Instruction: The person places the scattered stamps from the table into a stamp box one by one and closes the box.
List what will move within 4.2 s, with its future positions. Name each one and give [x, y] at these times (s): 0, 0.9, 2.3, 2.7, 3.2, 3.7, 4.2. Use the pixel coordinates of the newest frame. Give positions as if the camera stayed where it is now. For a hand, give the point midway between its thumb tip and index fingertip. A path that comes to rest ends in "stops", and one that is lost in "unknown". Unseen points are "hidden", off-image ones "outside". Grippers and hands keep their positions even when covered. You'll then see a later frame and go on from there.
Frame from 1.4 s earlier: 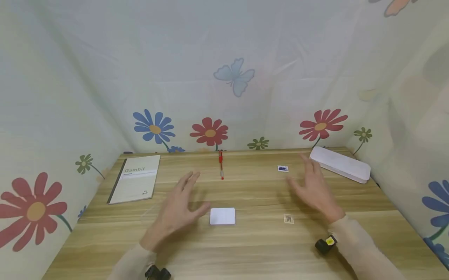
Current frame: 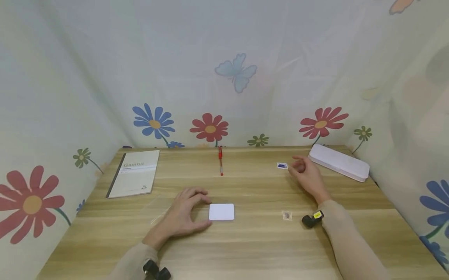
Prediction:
right hand: [286, 162] [278, 166] [277, 170] [277, 171] [278, 170] [280, 166] [279, 161]

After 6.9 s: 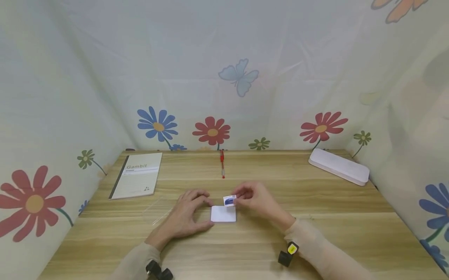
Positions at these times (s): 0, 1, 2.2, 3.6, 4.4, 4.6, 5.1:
white stamp with blue picture: [229, 201] [222, 213] [217, 212] stops
right hand: [229, 197] [220, 209] [215, 209] [243, 174] [283, 179] [285, 187] [286, 199]

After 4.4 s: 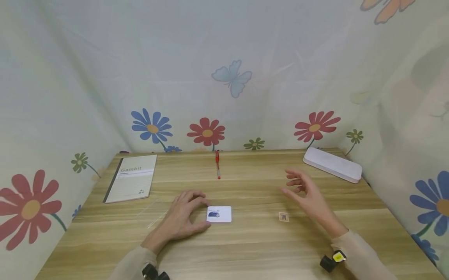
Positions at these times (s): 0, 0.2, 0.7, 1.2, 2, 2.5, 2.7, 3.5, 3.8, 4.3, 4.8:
small beige stamp: [283, 217] [283, 217] [283, 217] [283, 217] [284, 218] [284, 217] [285, 215] [273, 197] [263, 195] [253, 195] [246, 202]
right hand: [278, 179] [280, 186] [282, 198] [277, 209] [278, 215] [278, 214] [278, 211] [269, 194] [258, 192] [248, 192] [242, 199]

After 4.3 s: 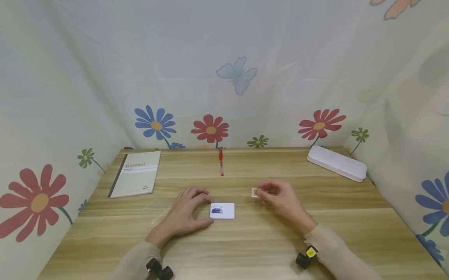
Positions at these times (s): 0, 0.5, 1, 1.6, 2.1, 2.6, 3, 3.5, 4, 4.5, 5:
small beige stamp: [256, 192] [249, 199] [239, 204] [233, 210] stops
left hand: [210, 209] [210, 209] [211, 208] [211, 208] [211, 208] [211, 208] [211, 208] [211, 208] [210, 208] [206, 203] [172, 198]
right hand: [252, 190] [245, 196] [235, 201] [228, 207] [225, 207] [225, 206] [227, 201] [228, 210] stops

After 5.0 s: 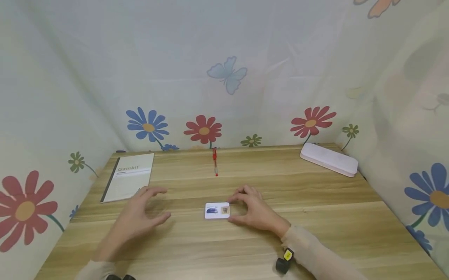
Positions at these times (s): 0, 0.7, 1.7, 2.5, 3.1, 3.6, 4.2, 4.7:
clear plastic box lid: [152, 213] [151, 212] [148, 213] [158, 209] [189, 198] [211, 202] [216, 208] [216, 209]
left hand: [166, 200] [146, 210] [146, 212] [155, 208] [188, 197] [207, 201] [211, 206] [212, 207]

